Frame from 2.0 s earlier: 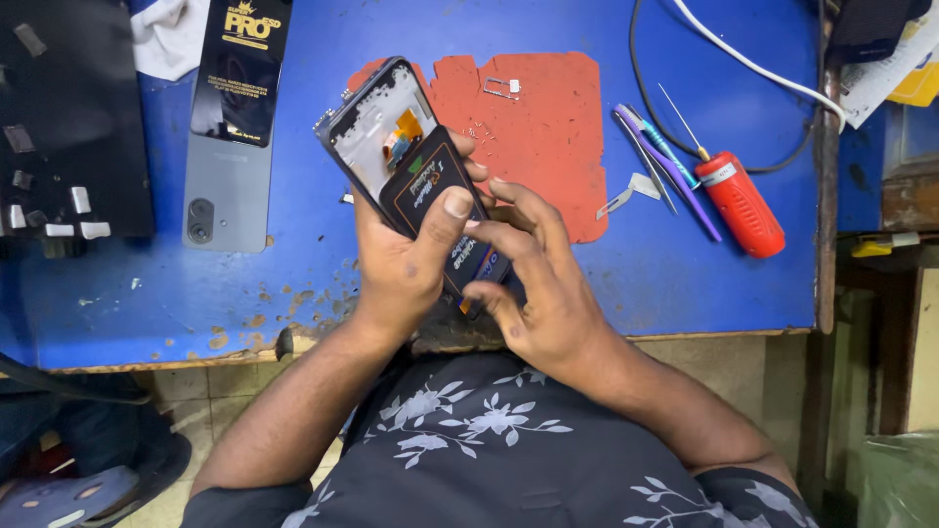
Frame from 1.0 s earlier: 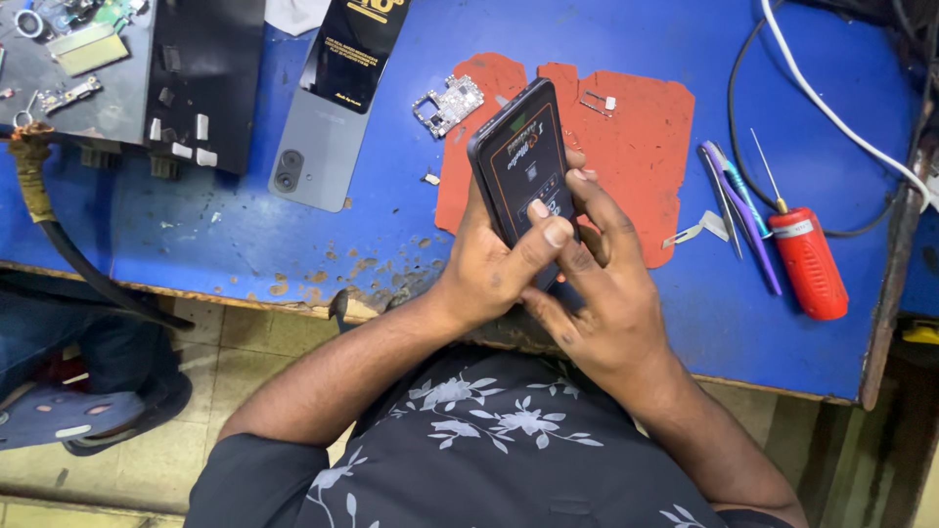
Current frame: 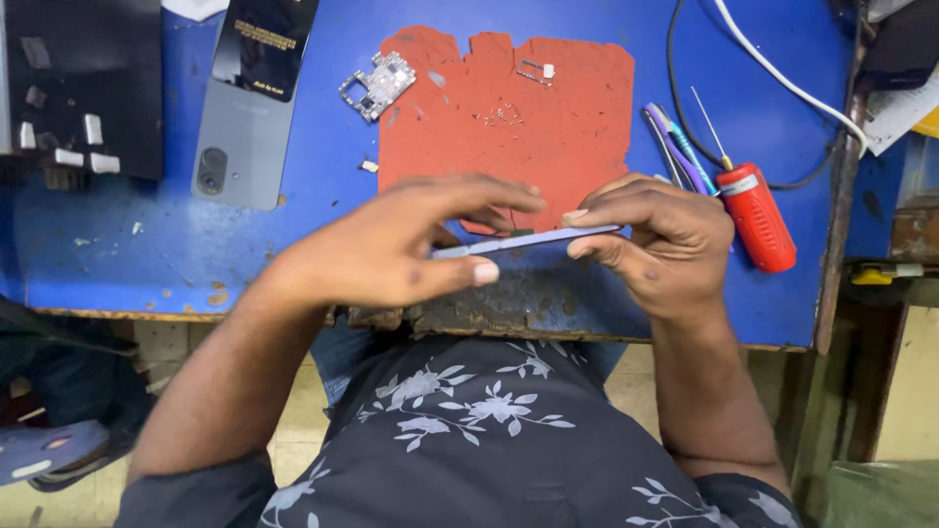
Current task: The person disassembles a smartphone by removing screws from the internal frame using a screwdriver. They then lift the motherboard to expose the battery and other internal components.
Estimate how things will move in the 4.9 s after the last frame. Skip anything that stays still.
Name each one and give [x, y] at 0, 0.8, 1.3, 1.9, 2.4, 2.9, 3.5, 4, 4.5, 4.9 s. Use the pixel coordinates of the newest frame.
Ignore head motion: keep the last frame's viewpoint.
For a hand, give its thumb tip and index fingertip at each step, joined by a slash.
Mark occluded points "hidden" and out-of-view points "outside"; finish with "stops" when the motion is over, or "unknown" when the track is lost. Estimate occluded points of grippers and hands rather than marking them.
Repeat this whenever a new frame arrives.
smartphone with back cover removed: [521, 241] [515, 228] [514, 232] [546, 230] [524, 194] [485, 175] [527, 184] [547, 140] [504, 182] [513, 204]
left hand: [497, 273]/[534, 198] [483, 238]/[496, 208] [489, 243]/[501, 214] [507, 273]/[535, 205] [531, 218]/[532, 194] [504, 188]/[498, 140] [476, 201]/[483, 180] [505, 199]/[509, 173] [503, 180]/[507, 143] [490, 173]/[489, 151]
right hand: [572, 241]/[583, 212] [559, 240]/[577, 211] [545, 244]/[558, 213] [558, 246]/[583, 212] [572, 215]/[596, 199] [542, 216]/[567, 193] [579, 201]/[644, 117] [544, 201]/[548, 185] [530, 222]/[535, 206] [532, 237]/[538, 219]

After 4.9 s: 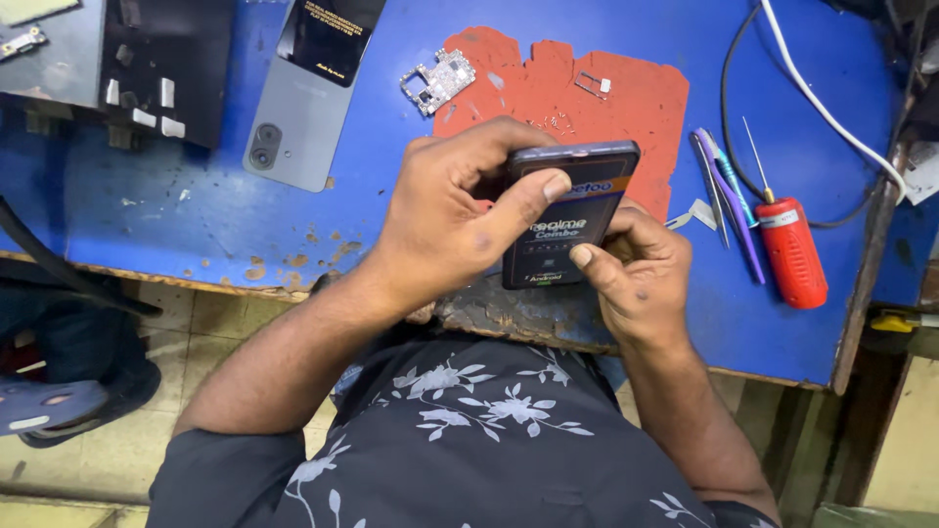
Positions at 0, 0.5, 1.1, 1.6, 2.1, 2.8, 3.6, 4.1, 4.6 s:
smartphone with back cover removed: [563, 214] [551, 201] [549, 216] [540, 229] [552, 218] [533, 208] [522, 204] [531, 199] [534, 210]
teal precision screwdriver: [735, 183] [735, 183] [735, 183] [735, 183] [735, 183] [735, 183] [785, 143] [645, 118] [647, 134]
left hand: [555, 181]/[555, 160] [522, 170]/[521, 149] [492, 208]/[498, 185] [497, 211]/[494, 196] [415, 197]/[426, 170] [526, 246]/[564, 167] [502, 239]/[526, 186] [521, 228]/[552, 164] [526, 70]/[515, 94]
right hand: [572, 250]/[580, 233] [567, 255]/[571, 234] [597, 258]/[602, 234] [586, 270]/[592, 240] [599, 240]/[589, 216] [562, 262]/[557, 231] [779, 187]/[785, 175] [709, 111]/[733, 103] [635, 145]/[676, 115]

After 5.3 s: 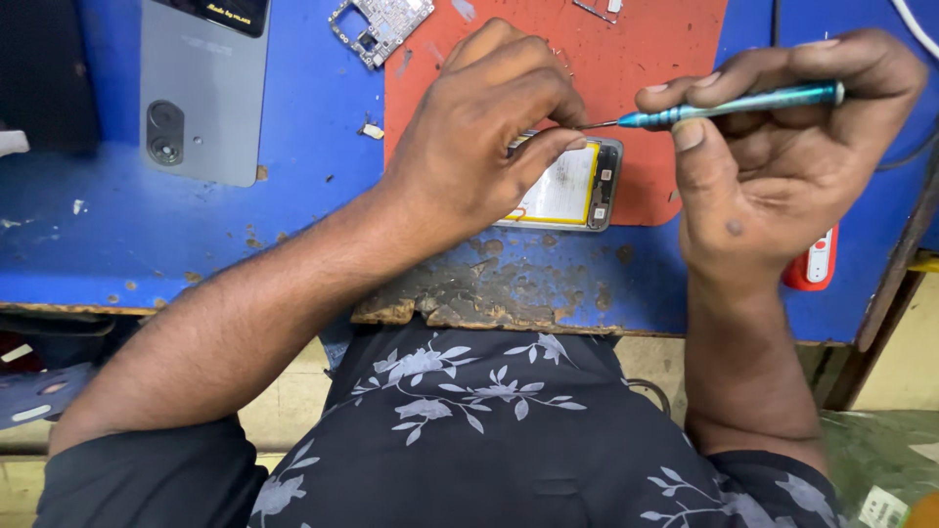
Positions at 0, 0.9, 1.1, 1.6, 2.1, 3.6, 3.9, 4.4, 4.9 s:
teal precision screwdriver: [719, 107] [686, 133] [700, 138] [678, 155] [670, 161] [668, 154] [724, 135] [722, 161] [715, 160]
left hand: [573, 147]/[558, 131] [570, 139]/[551, 126] [567, 177]/[592, 84] [477, 48]/[505, 21] [481, 54]/[493, 45] [573, 140]/[590, 113] [585, 144]/[593, 105] [593, 138]/[592, 96] [591, 140]/[592, 96]
right hand: [690, 112]/[800, 73] [651, 136]/[755, 109] [672, 141]/[766, 112] [669, 150]/[712, 129] [639, 152]/[678, 136] [632, 150]/[672, 118] [676, 138]/[763, 94] [682, 153]/[786, 152] [675, 157]/[778, 149]

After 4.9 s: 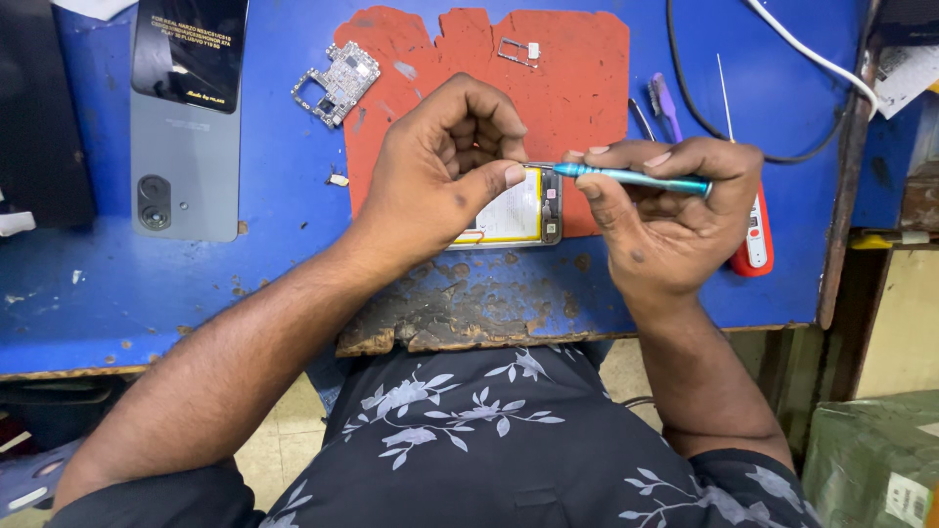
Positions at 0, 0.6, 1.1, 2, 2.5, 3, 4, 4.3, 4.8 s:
teal precision screwdriver: [624, 176] [615, 206] [601, 214] [624, 173] [559, 217] [586, 211] [586, 206] stops
left hand: [520, 171]/[512, 134] [500, 189]/[529, 116] [450, 148]/[476, 139] [442, 145]/[473, 139] [427, 99]/[440, 93] [455, 113]/[457, 112] [475, 134]/[474, 116] [505, 151]/[493, 126] [523, 177]/[517, 135]
right hand: [592, 177]/[670, 161] [594, 210]/[646, 184] [578, 212]/[616, 195] [599, 185]/[655, 145] [563, 231]/[571, 215] [552, 214]/[571, 192] [553, 216]/[567, 195] [555, 214]/[579, 196] [556, 213]/[580, 185]

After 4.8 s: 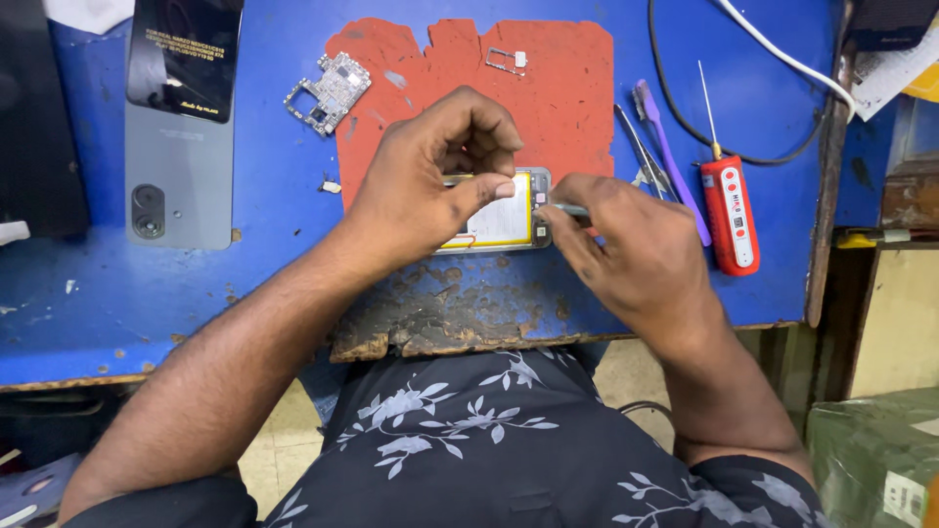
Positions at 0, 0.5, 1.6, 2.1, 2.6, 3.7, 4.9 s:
teal precision screwdriver: [577, 210] [643, 184] [608, 198] [601, 225] [588, 218] [585, 228] [625, 219]
left hand: [514, 185]/[507, 144] [522, 195]/[516, 150] [527, 202]/[523, 142] [451, 112]/[451, 82] [423, 99]/[416, 86] [505, 151]/[488, 147] [523, 181]/[528, 190]
right hand: [547, 219]/[568, 192] [601, 181]/[673, 154] [578, 201]/[642, 180] [581, 220]/[612, 208] [571, 229]/[597, 205] [560, 228]/[578, 208] [600, 213]/[677, 208]

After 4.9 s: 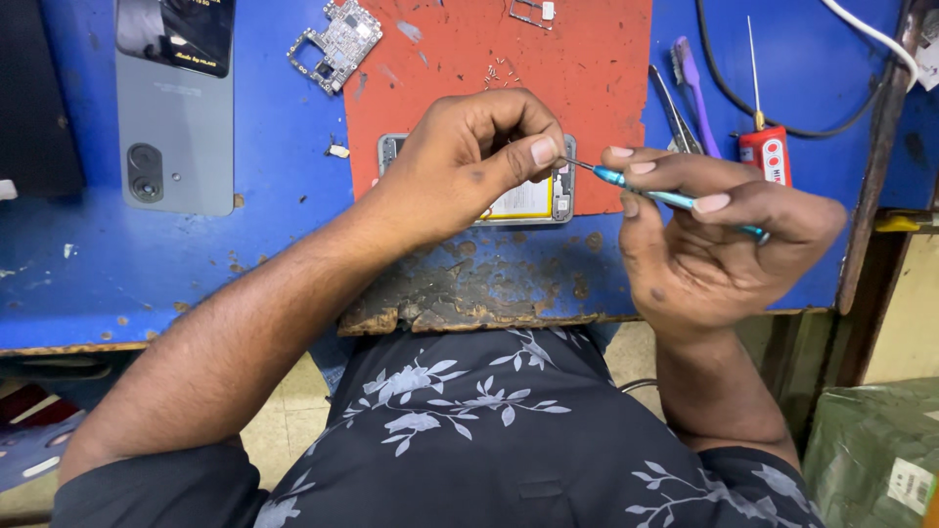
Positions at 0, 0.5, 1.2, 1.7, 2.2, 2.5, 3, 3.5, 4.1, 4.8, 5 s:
teal precision screwdriver: [666, 197] [662, 170] [633, 150] [624, 142] [611, 149] [615, 147] [618, 143] [620, 139] [657, 166] [644, 167] [654, 173]
left hand: [552, 149]/[556, 158] [552, 152]/[555, 115] [468, 36]/[483, 35] [465, 46]/[472, 37] [475, 83]/[474, 80] [471, 71]/[476, 54] [470, 64]/[470, 33] [516, 105]/[497, 100] [555, 150]/[527, 131] [568, 149]/[532, 129] [564, 156]/[533, 133]
right hand: [637, 189]/[730, 187] [628, 169]/[701, 149] [615, 149]/[658, 126] [595, 143]/[634, 113] [584, 143]/[616, 112] [589, 148]/[612, 127] [586, 140]/[617, 117] [589, 141]/[623, 114] [626, 162]/[713, 146] [604, 159]/[690, 151] [618, 167]/[709, 156]

